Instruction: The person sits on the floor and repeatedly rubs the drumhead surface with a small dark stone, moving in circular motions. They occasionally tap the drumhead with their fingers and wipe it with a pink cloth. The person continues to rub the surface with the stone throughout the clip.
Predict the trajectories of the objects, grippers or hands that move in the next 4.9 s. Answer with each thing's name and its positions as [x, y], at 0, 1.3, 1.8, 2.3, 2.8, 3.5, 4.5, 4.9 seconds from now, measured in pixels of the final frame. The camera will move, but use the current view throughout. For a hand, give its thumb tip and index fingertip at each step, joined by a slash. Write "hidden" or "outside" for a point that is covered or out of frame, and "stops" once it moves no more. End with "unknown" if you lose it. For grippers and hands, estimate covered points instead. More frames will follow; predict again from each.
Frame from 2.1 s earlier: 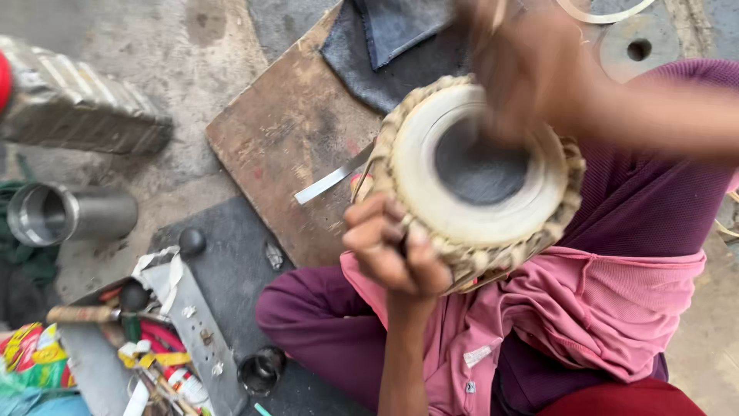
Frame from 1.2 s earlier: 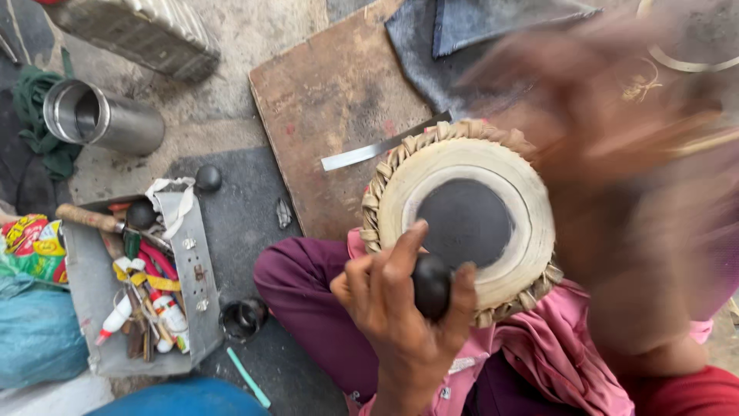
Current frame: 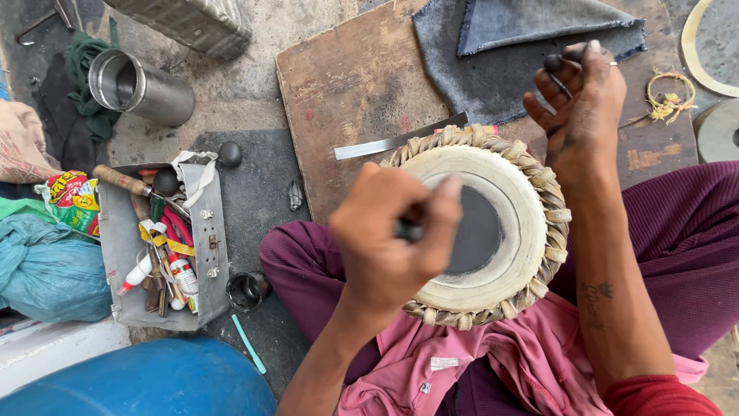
smooth dark polishing stone: [409, 229] [422, 276] hidden hidden hidden hidden hidden hidden
left hand: [454, 180]/[429, 210] [462, 234]/[441, 271] [532, 226]/[531, 232] [457, 109]/[463, 85] [482, 127]/[494, 106] [473, 153]/[495, 139] [491, 146]/[492, 130] [513, 172]/[507, 160]
right hand: [603, 50]/[577, 59] [584, 44]/[558, 58] [470, 111]/[464, 94] [475, 105]/[459, 101] [477, 114]/[472, 109] [491, 122]/[483, 89] [480, 111]/[473, 114] [512, 92]/[492, 98]

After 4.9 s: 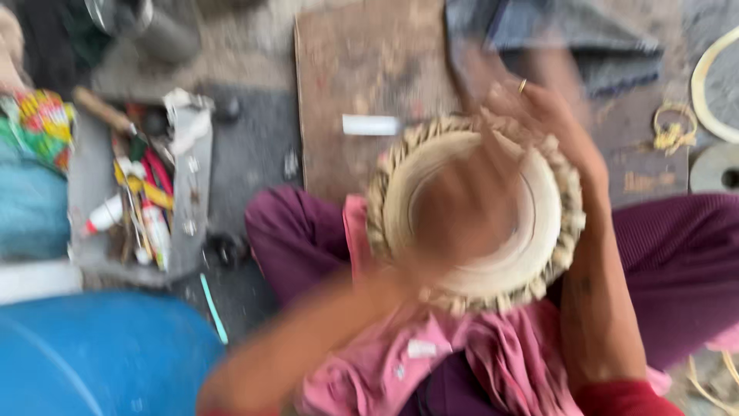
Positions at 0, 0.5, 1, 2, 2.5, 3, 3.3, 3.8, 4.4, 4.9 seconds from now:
small tabla drum with braided rim: [476, 214] [484, 212] [479, 209] [466, 154] [442, 183] [392, 201] [417, 203] [430, 203] [435, 201] [478, 178]
smooth dark polishing stone: hidden hidden hidden hidden hidden [515, 208] [520, 231] [517, 230] [516, 257] hidden
left hand: [532, 157]/[530, 143] [530, 78]/[519, 68] [531, 152]/[510, 147] [605, 188]/[577, 198] [487, 148]/[450, 119] [385, 199]/[367, 174] [411, 228]/[386, 185] [416, 233]/[400, 186] [439, 241]/[414, 190] [490, 243]/[441, 198]
right hand: [530, 92]/[509, 94] [493, 101]/[483, 94] [506, 87]/[506, 111] [554, 111]/[544, 90] [528, 115]/[530, 63] [508, 192]/[516, 152] [526, 197]/[555, 192] [523, 192]/[535, 172] [547, 172]/[548, 137] [535, 231]/[536, 165]

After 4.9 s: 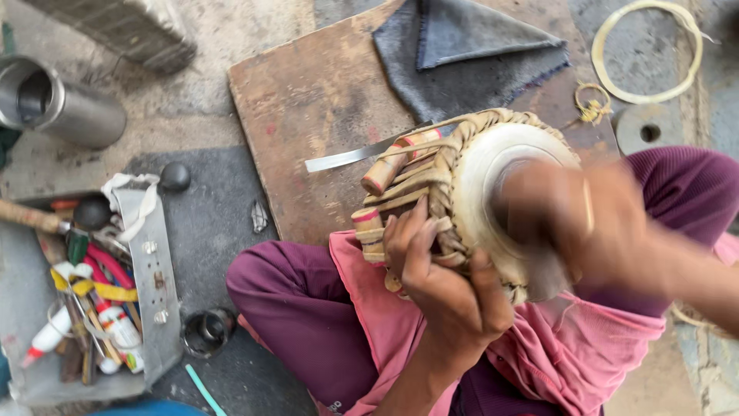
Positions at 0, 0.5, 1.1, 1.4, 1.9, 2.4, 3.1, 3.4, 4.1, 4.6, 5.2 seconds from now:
small tabla drum with braided rim: [473, 200] [494, 175] [498, 193] [495, 208] [492, 210] [486, 198] [482, 180] [486, 177] [477, 172] [473, 176] [474, 178]
left hand: [488, 251]/[435, 223] [485, 234]/[444, 216] [493, 250]/[457, 246] [481, 254]/[441, 255] [484, 260]/[445, 258] [488, 249]/[450, 244] [489, 245]/[451, 242] [482, 241]/[444, 238] [453, 232]/[418, 227] [453, 220]/[416, 221] [436, 208]/[417, 200]
right hand: [525, 230]/[505, 171] [510, 213]/[508, 214] [496, 132]/[505, 136] [495, 83]/[509, 94] [472, 140]/[476, 137] [453, 146]/[462, 144] [500, 82]/[513, 89] [491, 90]/[501, 98] [454, 81]/[476, 86] [459, 90]/[457, 90] [451, 58]/[472, 76]

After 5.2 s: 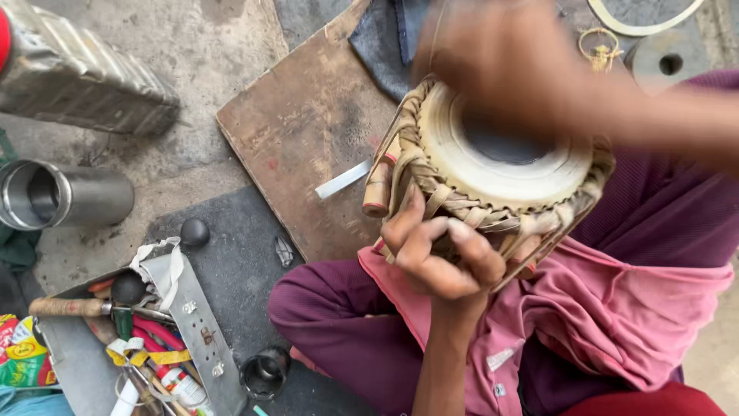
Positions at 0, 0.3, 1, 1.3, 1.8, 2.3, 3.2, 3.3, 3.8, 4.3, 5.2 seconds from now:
small tabla drum with braided rim: [494, 171] [495, 162] [483, 168] [466, 165] [494, 160] [484, 229] [511, 239] [508, 238] [496, 233] [490, 228] [485, 226]
smooth dark polishing stone: hidden hidden hidden hidden hidden [520, 109] [599, 158] [597, 159] [592, 167] [581, 167] [574, 161]
left hand: [460, 211]/[439, 209] [484, 214]/[454, 205] [501, 210]/[435, 223] [514, 195]/[457, 194] [428, 222]/[394, 233] [402, 274]/[372, 240] [404, 263]/[395, 224] [405, 267]/[397, 227] [546, 299]/[479, 228] [592, 291]/[503, 236] [566, 386]/[483, 291]
right hand: [438, 46]/[465, 60] [428, 21]/[476, 41] [471, 26]/[502, 62] [520, 100]/[533, 113] [461, 210]/[486, 203] [584, 0]/[550, 63] [573, 111]/[550, 135] [572, 114]/[550, 136] [542, 139]/[530, 145] [535, 141]/[523, 151] [524, 130]/[513, 141]

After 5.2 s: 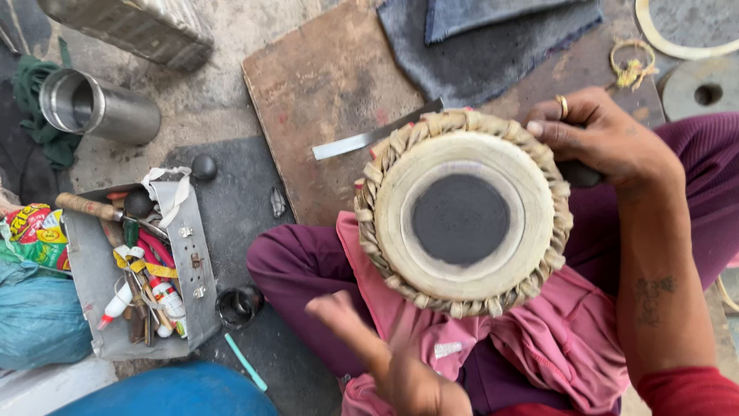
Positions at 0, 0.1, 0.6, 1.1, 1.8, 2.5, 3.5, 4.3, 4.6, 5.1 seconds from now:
small tabla drum with braided rim: [462, 214] [463, 213] [461, 211] [467, 203] [477, 198] [520, 152] [535, 131] [512, 145] stops
smooth dark polishing stone: [580, 172] [581, 170] [579, 169] [648, 235] hidden hidden hidden hidden hidden hidden
left hand: [487, 376]/[440, 273] [517, 349]/[465, 268] [485, 342]/[428, 270] [513, 278]/[463, 211] [440, 246]/[403, 183] [504, 197]/[469, 149] [528, 190]/[473, 172] [533, 168]/[470, 158] [512, 165]/[456, 162] [492, 180]/[460, 156]
right hand: [535, 130]/[523, 140] [537, 127]/[525, 136] [544, 124]/[538, 136] outside [480, 152]/[499, 134] [498, 153]/[521, 153] [522, 69]/[523, 62] [500, 66]/[546, 94] [540, 36]/[540, 42] [558, 64]/[568, 66]

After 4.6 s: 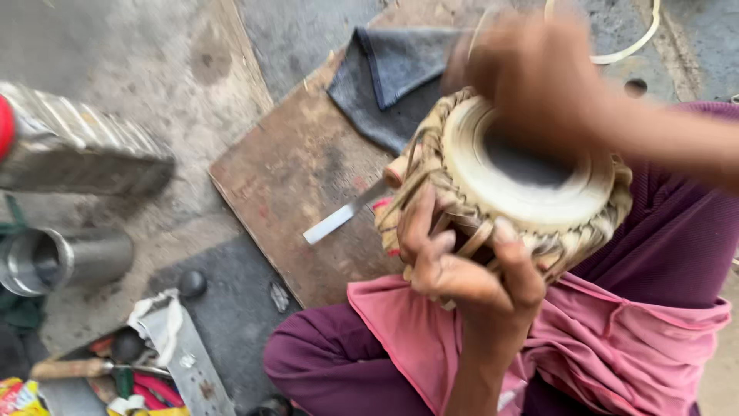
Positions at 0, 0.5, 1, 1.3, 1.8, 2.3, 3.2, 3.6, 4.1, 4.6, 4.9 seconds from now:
small tabla drum with braided rim: [508, 191] [505, 194] [508, 192] [508, 180] [497, 193] [481, 260] [478, 267] stops
smooth dark polishing stone: hidden hidden hidden hidden hidden [506, 136] [465, 289] [460, 298] [464, 277] [473, 277] [431, 296]
left hand: [510, 211]/[458, 223] [495, 229]/[456, 215] [507, 219]/[492, 172] [498, 218]/[485, 168] [491, 250]/[463, 208] [448, 347]/[425, 299] [506, 277]/[436, 261] [466, 278]/[458, 279] [479, 254]/[464, 253] [482, 258]/[468, 257] [438, 269]/[433, 266]
right hand: [486, 89]/[488, 94] [511, 109]/[521, 109] [531, 93]/[566, 122] [525, 73]/[552, 105] [499, 92]/[518, 105] [529, 55]/[526, 73] [636, 210]/[548, 230] [486, 75]/[478, 103] [518, 66]/[496, 93] [504, 76]/[484, 111] [571, 91]/[542, 81]

